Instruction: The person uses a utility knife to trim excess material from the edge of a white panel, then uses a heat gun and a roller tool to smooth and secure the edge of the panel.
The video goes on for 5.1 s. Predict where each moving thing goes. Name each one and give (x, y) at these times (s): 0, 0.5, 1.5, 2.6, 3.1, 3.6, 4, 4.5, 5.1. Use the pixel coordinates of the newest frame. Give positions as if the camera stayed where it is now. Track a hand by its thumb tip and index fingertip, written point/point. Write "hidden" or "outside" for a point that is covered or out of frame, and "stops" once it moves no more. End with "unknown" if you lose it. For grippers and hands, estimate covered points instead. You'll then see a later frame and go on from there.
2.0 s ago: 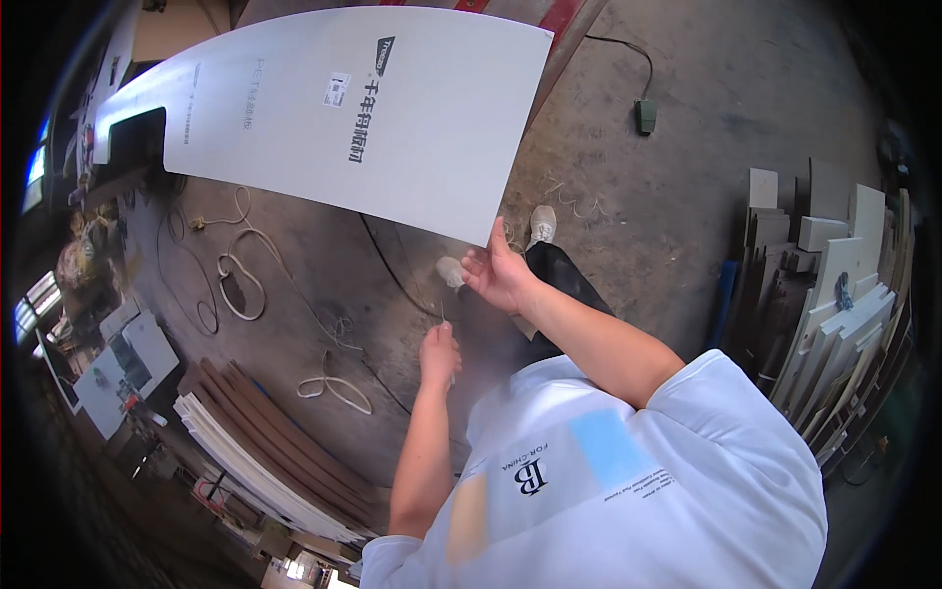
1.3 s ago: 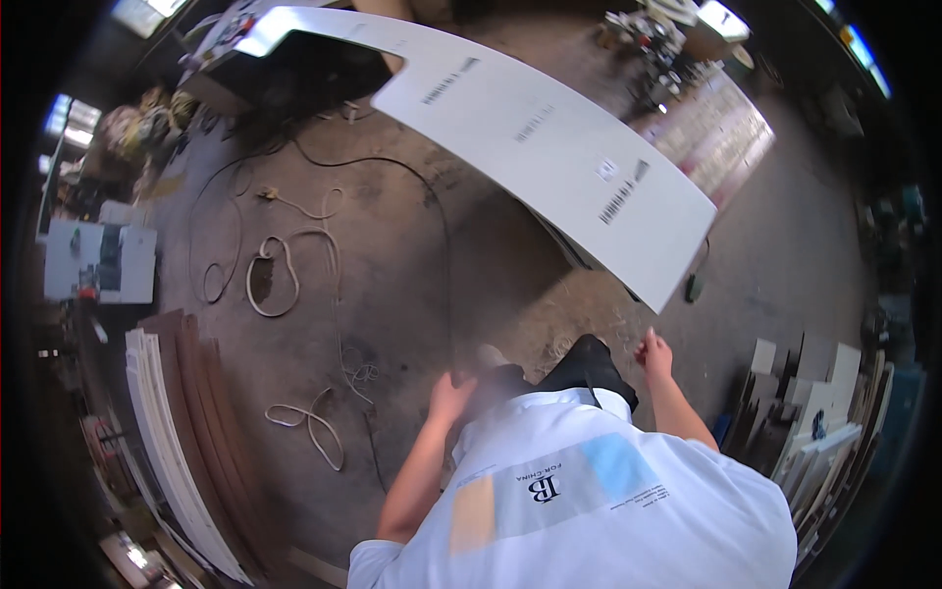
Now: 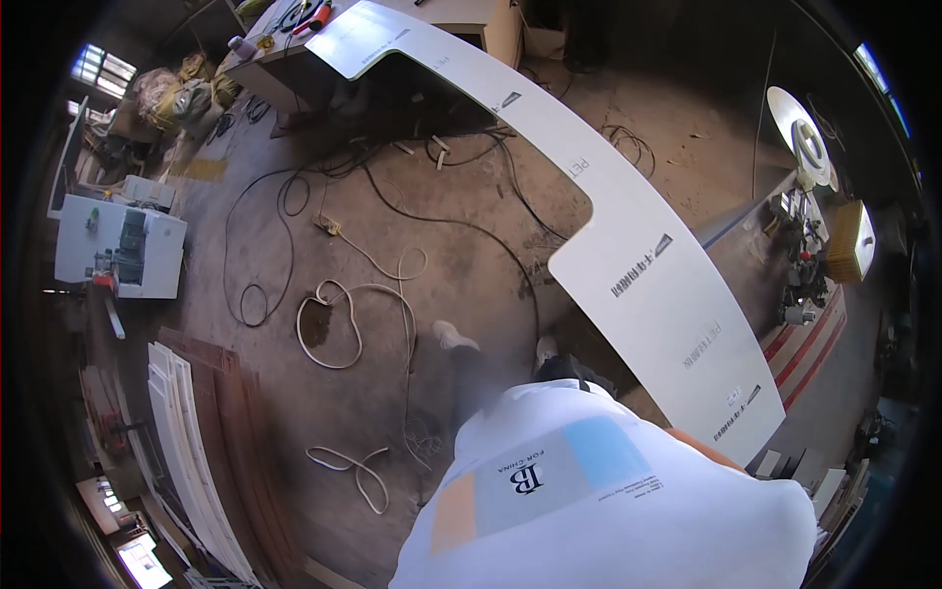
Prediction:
orange heat gun: (313, 21) (313, 21) (313, 21) (313, 21) (291, 65) (363, 104) (421, 151) (475, 177) (504, 222)
hand roller with black handle: outside outside outside outside (417, 7) (420, 199) (479, 288) (651, 280) (688, 272)
black utility knife: hidden (362, 397) (674, 316) hidden hidden (661, 337) stops
left hand: (450, 442)/(449, 448) (367, 349)/(364, 356) (396, 187)/(398, 184) (311, 40)/(314, 29) (296, 95)/(297, 90) (356, 134)/(358, 135) (407, 181)/(409, 179) (458, 214)/(461, 212) (492, 261)/(496, 255)
right hand: (632, 456)/(630, 450) (568, 393)/(570, 386) (673, 324)/(677, 337) (440, 30)/(450, 36) (415, 21)/(429, 23) (406, 227)/(423, 232) (458, 303)/(471, 312) (631, 292)/(641, 306) (680, 285)/(689, 299)

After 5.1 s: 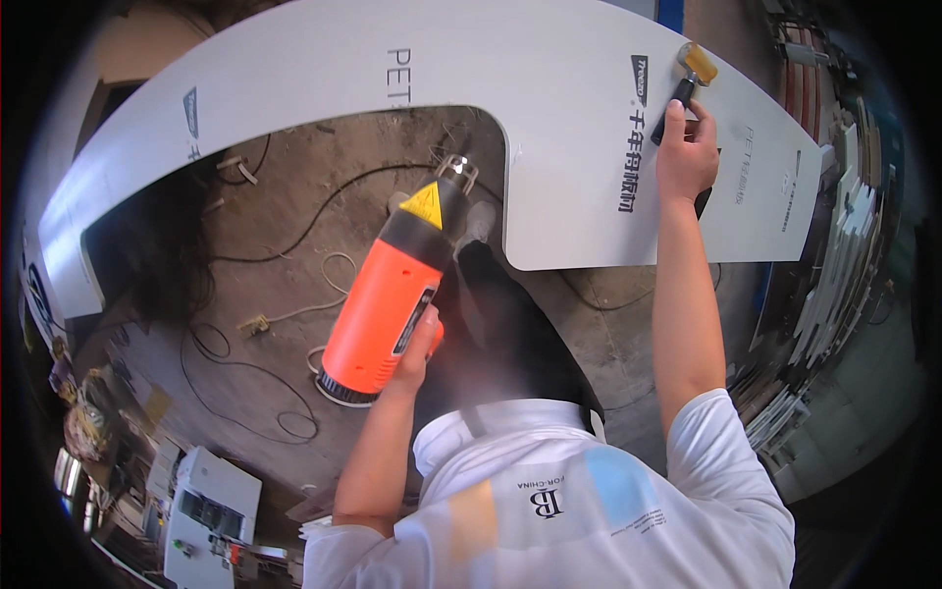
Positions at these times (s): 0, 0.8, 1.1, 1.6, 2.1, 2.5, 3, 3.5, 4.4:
orange heat gun: (393, 292) (408, 249) (422, 249) (423, 247) (425, 254) (428, 256) (428, 244) (423, 242) (428, 249)
left hand: (430, 314)/(423, 296) (446, 272)/(442, 263) (453, 274)/(448, 262) (450, 265)/(444, 263) (451, 273)/(445, 265) (454, 274)/(446, 255) stops

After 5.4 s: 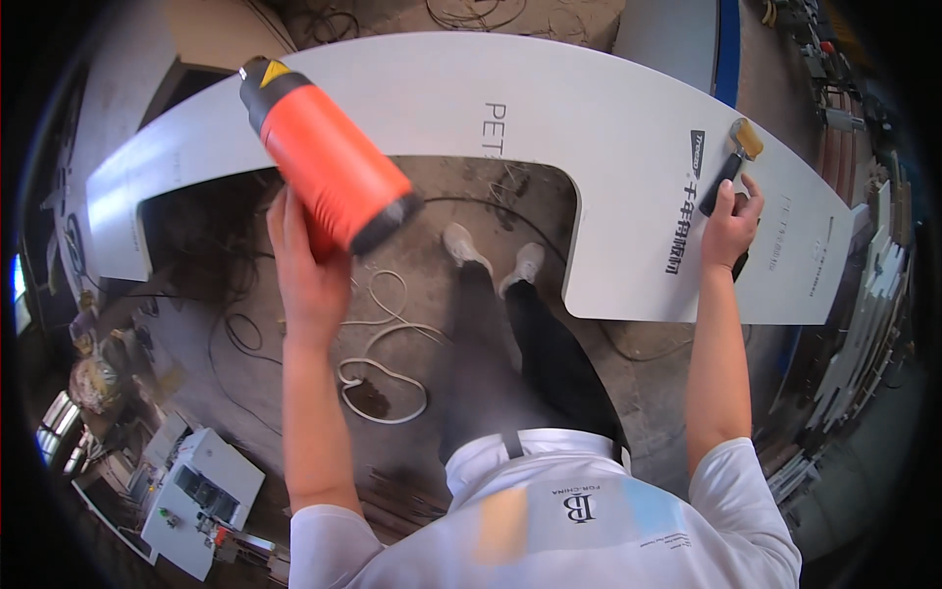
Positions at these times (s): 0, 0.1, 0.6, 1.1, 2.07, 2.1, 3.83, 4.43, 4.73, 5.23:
orange heat gun: (324, 159) (308, 115) (288, 98) (306, 99) stops
hand roller with black handle: (733, 163) (729, 162) (729, 159) (729, 159) (729, 159) (729, 159) (729, 159) (725, 158) (725, 163) (494, 223)
left hand: (334, 230)/(303, 187) (310, 182)/(280, 135) (286, 158)/(252, 118) (484, 202)/(483, 143) (551, 172)/(560, 134) (552, 172)/(559, 134) (543, 166)/(556, 138) (532, 162)/(555, 137) (548, 243)/(546, 218) (500, 235)/(508, 238)
right hand: (725, 179)/(740, 176) (731, 185)/(741, 179) (576, 187)/(602, 147) (564, 176)/(588, 140) (717, 164)/(744, 154) (716, 165)/(743, 155) unknown

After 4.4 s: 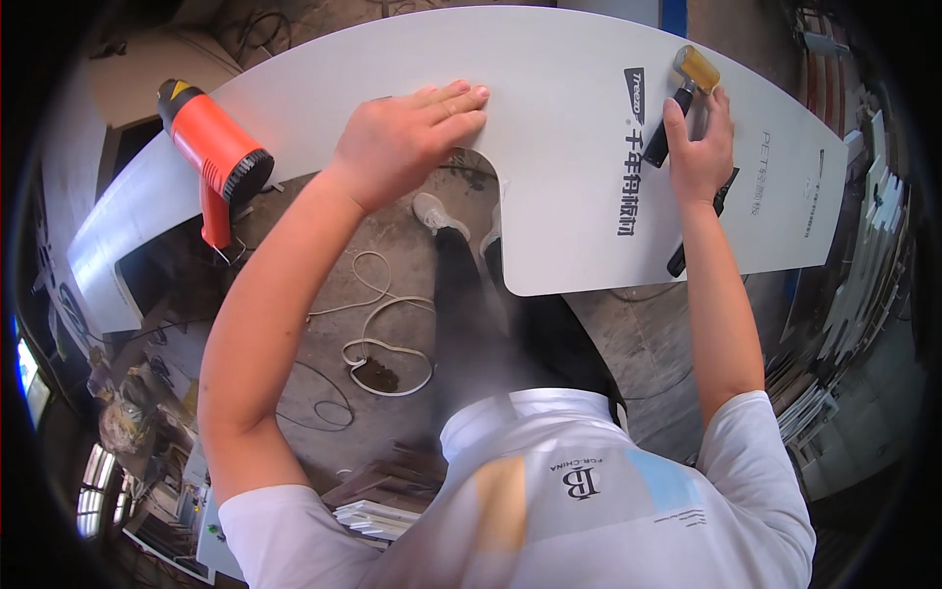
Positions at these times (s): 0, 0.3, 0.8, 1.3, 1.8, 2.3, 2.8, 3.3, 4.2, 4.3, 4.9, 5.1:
orange heat gun: (215, 147) (215, 147) (215, 147) (215, 147) (215, 147) (215, 147) (215, 147) (215, 147) (215, 147) (215, 147) (230, 130) (275, 247)
hand roller with black handle: (680, 102) (679, 108) (421, 216) (462, 184) (461, 184) (461, 183) (462, 184) (444, 183) (475, 279) (546, 317) (753, 202) (753, 188)
left hand: (454, 142)/(471, 112) (466, 236)/(461, 210) (436, 223)/(449, 221) (485, 190)/(482, 208) (486, 189)/(480, 202) (489, 191)/(482, 209) (481, 194)/(473, 208) (476, 189)/(475, 205) (499, 330)/(474, 263) (461, 334)/(460, 276) (251, 182)/(222, 162) (318, 292)/(281, 267)
right hand: (667, 100)/(709, 90) (672, 111)/(694, 107) (564, 35)/(568, 21) outside/(584, 13) outside/(584, 15) outside/(583, 15) outside/(581, 17) (563, 14)/(581, 33) (501, 314)/(502, 262) (509, 305)/(502, 285) (746, 178)/(731, 197) (744, 172)/(733, 185)

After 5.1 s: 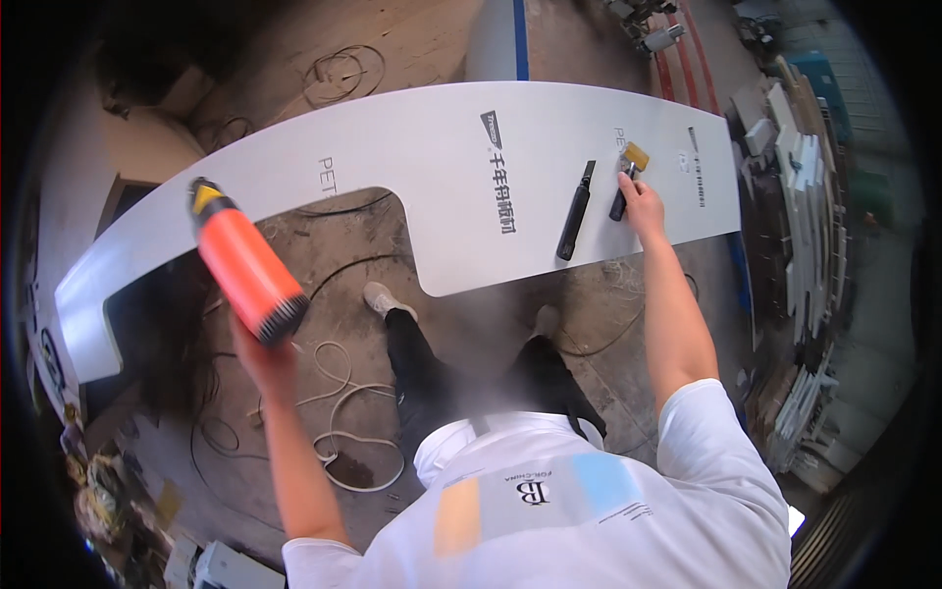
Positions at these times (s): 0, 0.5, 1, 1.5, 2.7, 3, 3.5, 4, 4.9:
orange heat gun: (247, 265) (599, 349) (718, 332) (739, 299) (727, 282) stops
hand roller with black handle: (627, 178) (669, 232) (720, 289) (735, 277) (731, 265) stops
left hand: (277, 317)/(249, 296) (594, 382)/(572, 364) (695, 367)/(691, 342) (713, 332)/(717, 309) (699, 313)/(708, 288) stops
right hand: (623, 174)/(623, 193) (674, 233)/(658, 236) (718, 291)/(709, 290) (734, 274)/(719, 282) (729, 277)/(718, 277) stops

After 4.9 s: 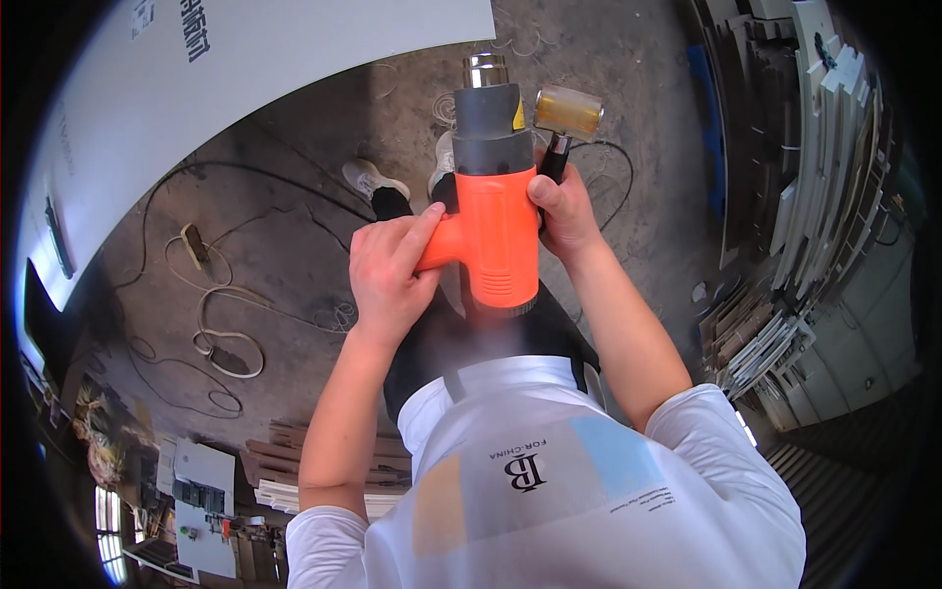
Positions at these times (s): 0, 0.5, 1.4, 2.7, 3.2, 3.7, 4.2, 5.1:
orange heat gun: (493, 203) (494, 214) (192, 33) (153, 31) (151, 33) (161, 9) stops
hand roller with black handle: (559, 149) (561, 162) (535, 176) (475, 112) (510, 84) outside outside outside
left hand: (428, 256)/(441, 206) (429, 263)/(443, 216) (179, 120)/(145, 83) (161, 105)/(120, 78) (161, 104)/(121, 79) (329, 125)/(249, 40) (476, 49)/(467, 4) (482, 61)/(463, 12)
right hand: (531, 181)/(504, 162) (529, 195)/(504, 168) (519, 178)/(495, 175) (465, 125)/(441, 139) (502, 96)/(480, 105) outside/(510, 10) outside outside

